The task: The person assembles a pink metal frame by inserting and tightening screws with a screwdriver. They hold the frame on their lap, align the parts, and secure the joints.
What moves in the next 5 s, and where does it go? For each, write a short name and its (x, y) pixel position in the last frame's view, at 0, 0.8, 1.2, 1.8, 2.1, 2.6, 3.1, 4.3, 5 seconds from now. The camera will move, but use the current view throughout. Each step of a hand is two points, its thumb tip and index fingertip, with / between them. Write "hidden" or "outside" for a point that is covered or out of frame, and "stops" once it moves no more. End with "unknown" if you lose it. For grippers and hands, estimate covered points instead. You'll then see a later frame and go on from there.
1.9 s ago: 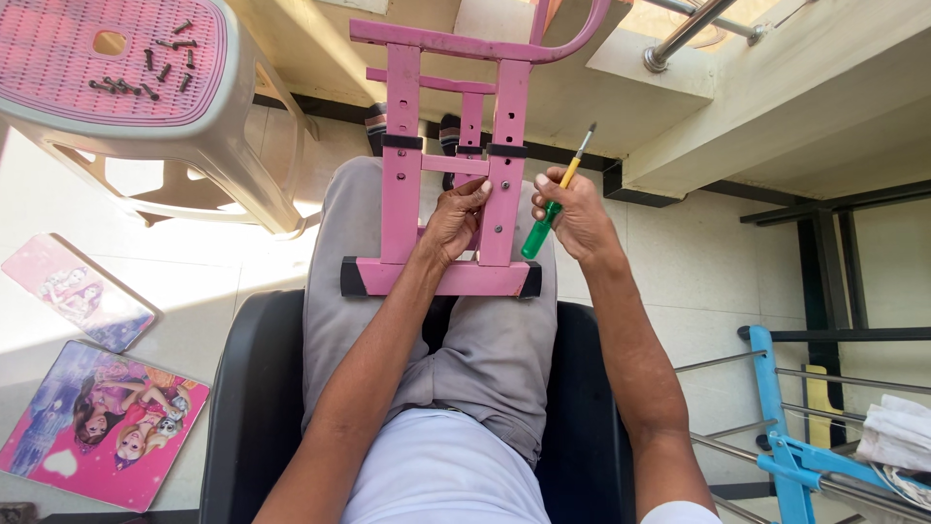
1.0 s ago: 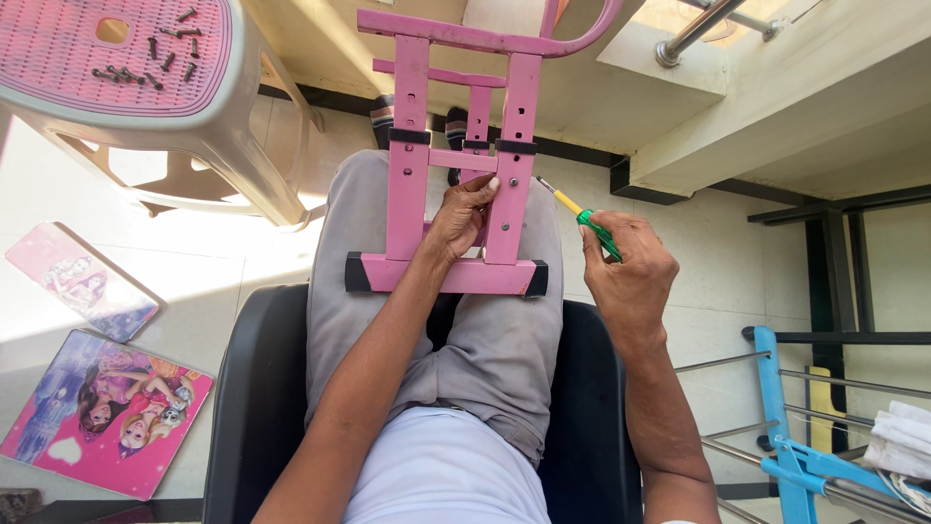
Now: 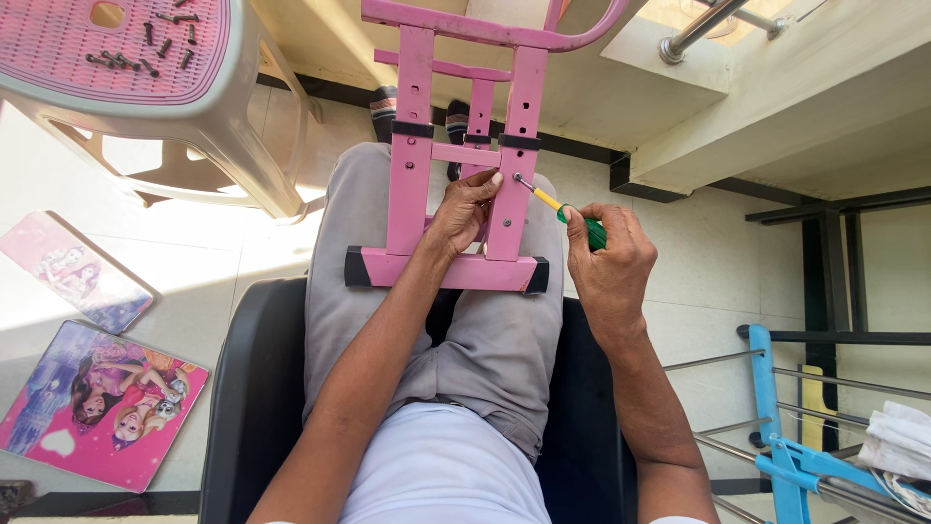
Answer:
green-handled screwdriver: (564, 213) (560, 186) (559, 193) (561, 195) (563, 195) (565, 195) (561, 198) (539, 192) (544, 197)
right hand: (564, 213)/(579, 216) (566, 192)/(581, 177) (559, 205)/(588, 189) (571, 199)/(580, 196) (571, 204)/(585, 198) (573, 205)/(585, 200) (569, 205)/(583, 202) (541, 209)/(548, 180) (532, 228)/(546, 206)

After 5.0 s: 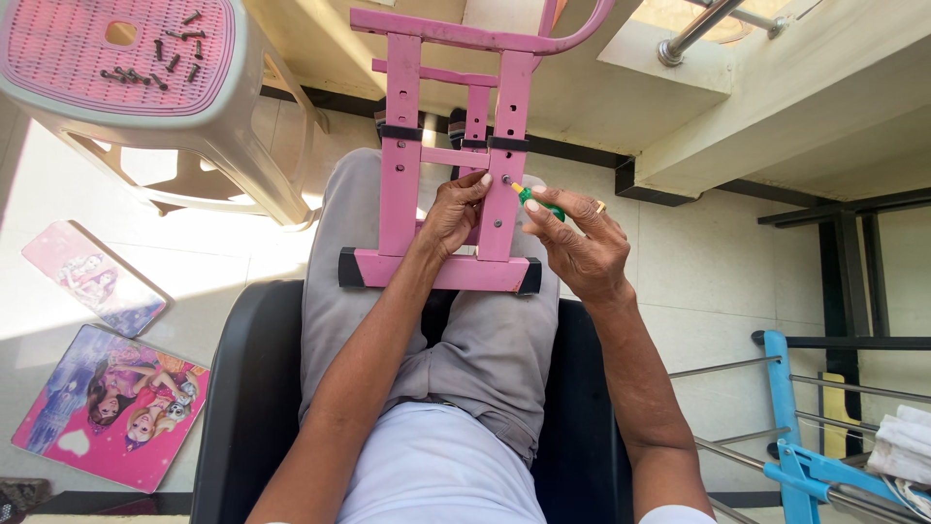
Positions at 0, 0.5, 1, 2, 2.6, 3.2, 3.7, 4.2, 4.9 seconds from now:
green-handled screwdriver: (528, 195) (525, 196) (534, 193) (526, 196) (530, 193) (527, 195) (538, 189) (535, 201) (544, 207)
right hand: (519, 226)/(528, 203) (533, 220)/(523, 207) (524, 212)/(552, 184) (526, 214)/(528, 188) (544, 211)/(535, 176) (525, 216)/(532, 188) (548, 203)/(550, 159) (521, 223)/(541, 192) (539, 220)/(519, 199)

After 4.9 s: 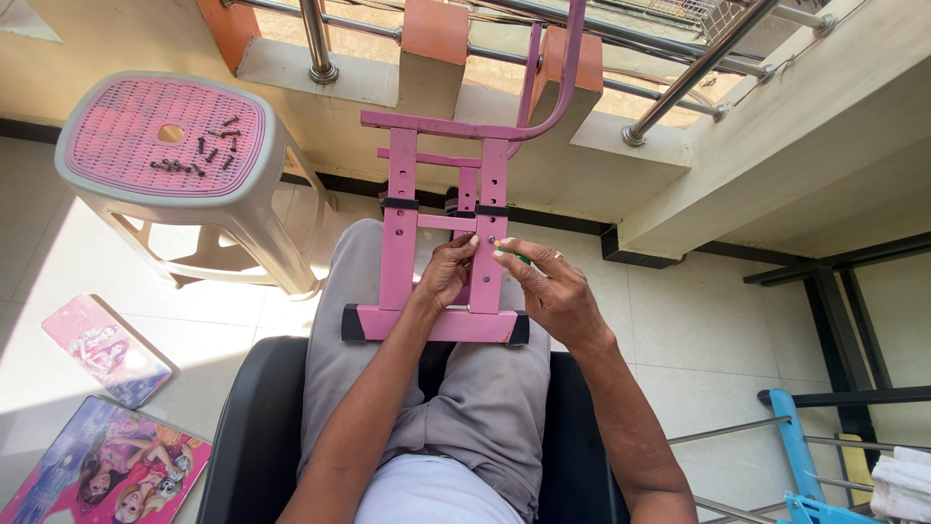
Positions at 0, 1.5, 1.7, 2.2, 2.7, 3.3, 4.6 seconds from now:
right hand: (517, 268)/(496, 250) (518, 271)/(501, 238) (522, 278)/(493, 243) (499, 274)/(497, 250) (513, 275)/(487, 259) (506, 269)/(494, 240) (500, 270)/(499, 258)

